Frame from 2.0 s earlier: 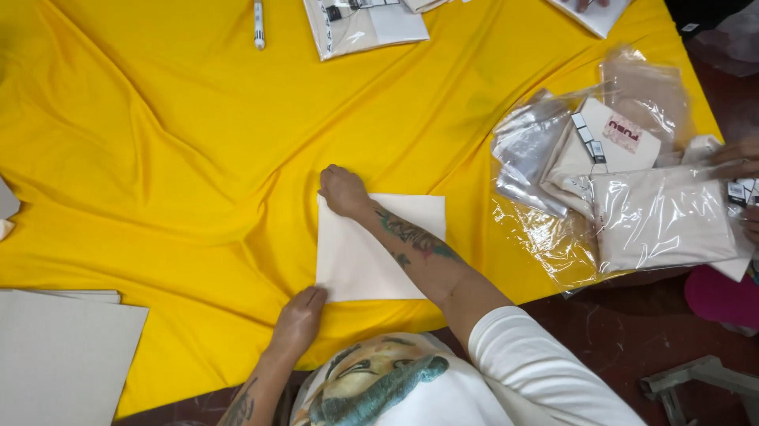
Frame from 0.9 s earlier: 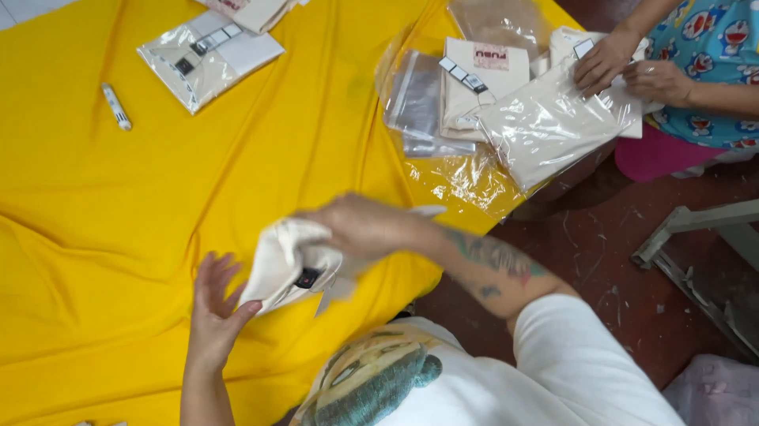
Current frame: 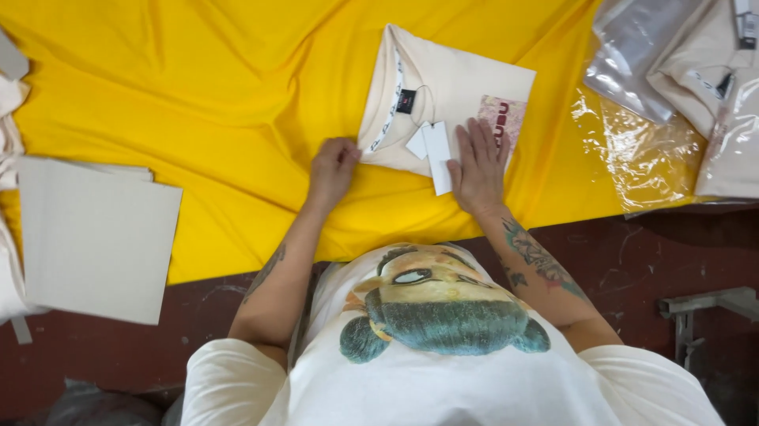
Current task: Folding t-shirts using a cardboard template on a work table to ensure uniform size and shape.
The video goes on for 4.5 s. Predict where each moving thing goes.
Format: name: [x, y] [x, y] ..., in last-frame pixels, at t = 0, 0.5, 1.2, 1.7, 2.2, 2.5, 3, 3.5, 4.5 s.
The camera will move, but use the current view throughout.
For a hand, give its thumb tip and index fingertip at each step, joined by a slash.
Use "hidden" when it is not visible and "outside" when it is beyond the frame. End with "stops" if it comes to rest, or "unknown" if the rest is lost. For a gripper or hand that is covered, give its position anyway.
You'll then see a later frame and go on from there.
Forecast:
folded cream t-shirt with white hang tags: [445, 109] [445, 112] [452, 117] [451, 116] [448, 119] [447, 121] [445, 121] [451, 114] outside
left hand: [356, 151]/[356, 150] [346, 143]/[344, 141] [395, 88]/[415, 84] [406, 74]/[427, 76] [406, 78]/[418, 86] [406, 79]/[419, 89] [417, 83]/[420, 87] [395, 70]/[380, 56] [456, 37]/[440, 9]
right hand: [450, 161]/[458, 125] [453, 160]/[455, 130] [453, 164]/[459, 136] [453, 163]/[459, 136] [452, 166]/[458, 138] [451, 167]/[458, 139] [452, 166]/[458, 138] [480, 158]/[500, 133] [573, 124]/[570, 112]

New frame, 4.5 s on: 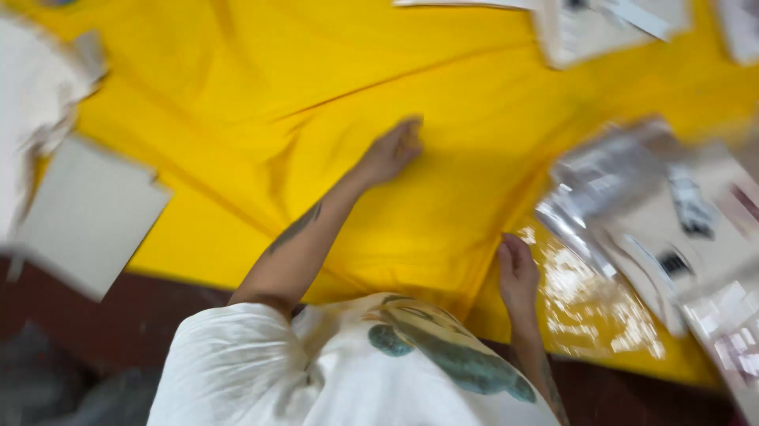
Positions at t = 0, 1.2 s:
cream t-shirt with black-and-white tag: [30, 106] outside
left hand: [420, 144]/[416, 119] [39, 148]/[41, 145]
right hand: [506, 246]/[508, 234] [163, 227]/[166, 218]

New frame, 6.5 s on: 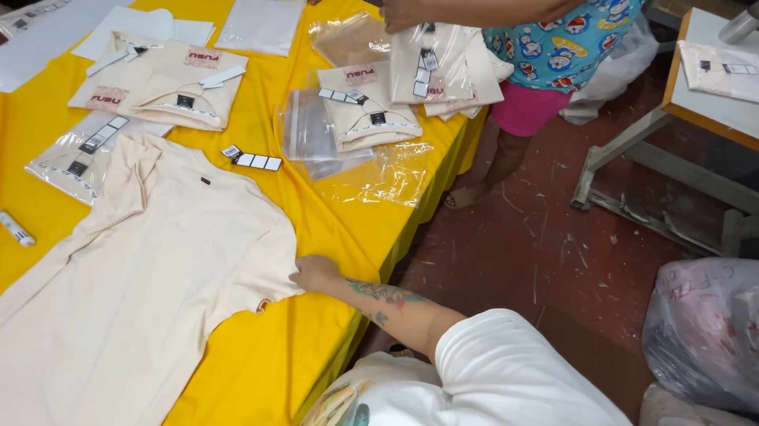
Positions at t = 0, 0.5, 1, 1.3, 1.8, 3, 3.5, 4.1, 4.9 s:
cream t-shirt with black-and-white tag: [130, 278] [112, 307] [138, 325] [138, 328] [155, 317] [166, 326] [182, 312] [162, 317] [180, 307]
right hand: [288, 277]/[301, 277] [298, 258]/[306, 249] [324, 272]/[323, 254] [322, 280]/[322, 274] [334, 277]/[331, 271] [386, 292]/[388, 290] [339, 296]/[345, 288] [370, 306]/[373, 282] [305, 321]/[296, 298]

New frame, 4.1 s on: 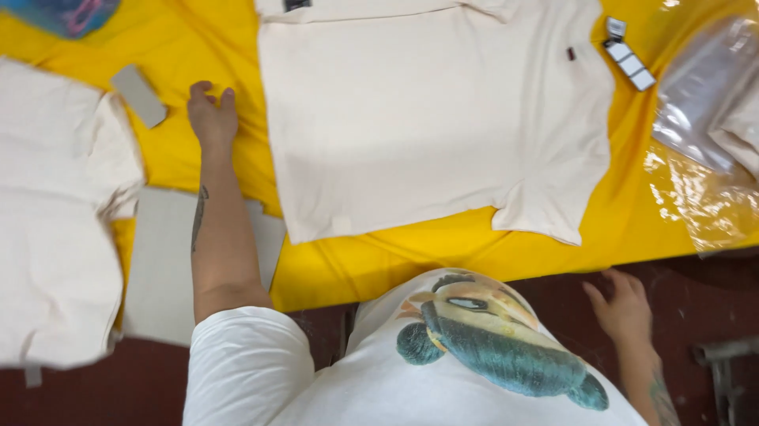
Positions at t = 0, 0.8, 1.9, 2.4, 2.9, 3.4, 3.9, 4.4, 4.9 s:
cream t-shirt with black-and-white tag: [427, 112] [457, 124] [460, 124] [460, 124] [460, 124] [450, 143] [464, 132] [472, 97] [472, 97]
pink thread snips with black blades: hidden hidden hidden [432, 170] [509, 208] [458, 244] [495, 223] [213, 195] [209, 96]
left hand: [226, 88]/[210, 85] [398, 165]/[411, 155] unknown
right hand: [587, 285]/[605, 270] [534, 241]/[550, 219] [559, 245]/[577, 233] [543, 246]/[570, 233] [557, 263]/[571, 248] [542, 233]/[545, 234] [517, 235]/[521, 231] [461, 130]/[465, 135] [285, 127]/[286, 124]

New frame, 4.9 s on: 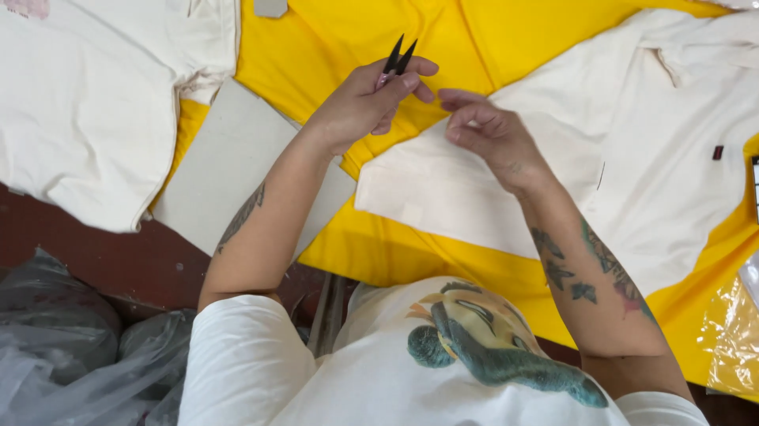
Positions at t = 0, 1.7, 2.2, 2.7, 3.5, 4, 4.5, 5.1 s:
pink thread snips with black blades: [394, 65] hidden hidden hidden outside outside [325, 42] [382, 171]
left hand: [414, 76]/[432, 73] outside outside unknown
right hand: [448, 132]/[451, 129] outside outside outside outside outside outside [675, 309]/[686, 306]

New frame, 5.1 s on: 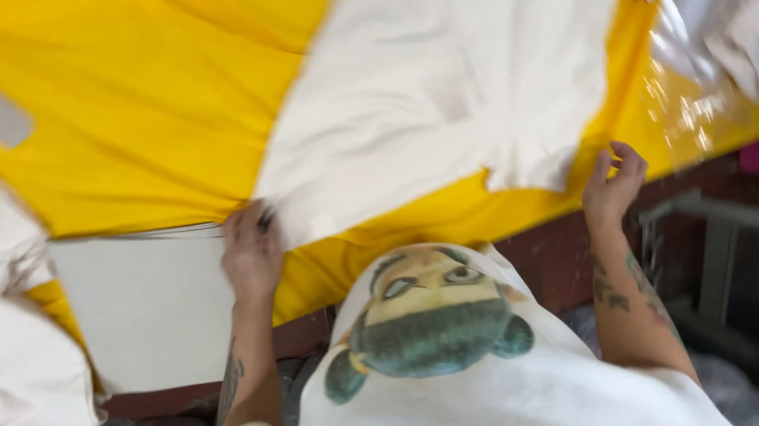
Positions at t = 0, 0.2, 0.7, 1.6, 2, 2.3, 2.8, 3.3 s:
pink thread snips with black blades: [264, 219] [239, 251] [238, 247] [416, 207] stops
left hand: [268, 223]/[253, 204] [277, 243]/[242, 235] [273, 244]/[250, 242] [508, 182]/[507, 177] [488, 176]/[486, 171] [489, 139]/[483, 130] [473, 142]/[488, 125] [475, 153]/[490, 146]
right hand: [603, 152]/[611, 143] [608, 183]/[610, 181] [580, 191]/[592, 184] [578, 179]/[584, 167] [580, 174]/[583, 165] [597, 120]/[581, 117] [621, 121]/[603, 116] [663, 135]/[637, 102]

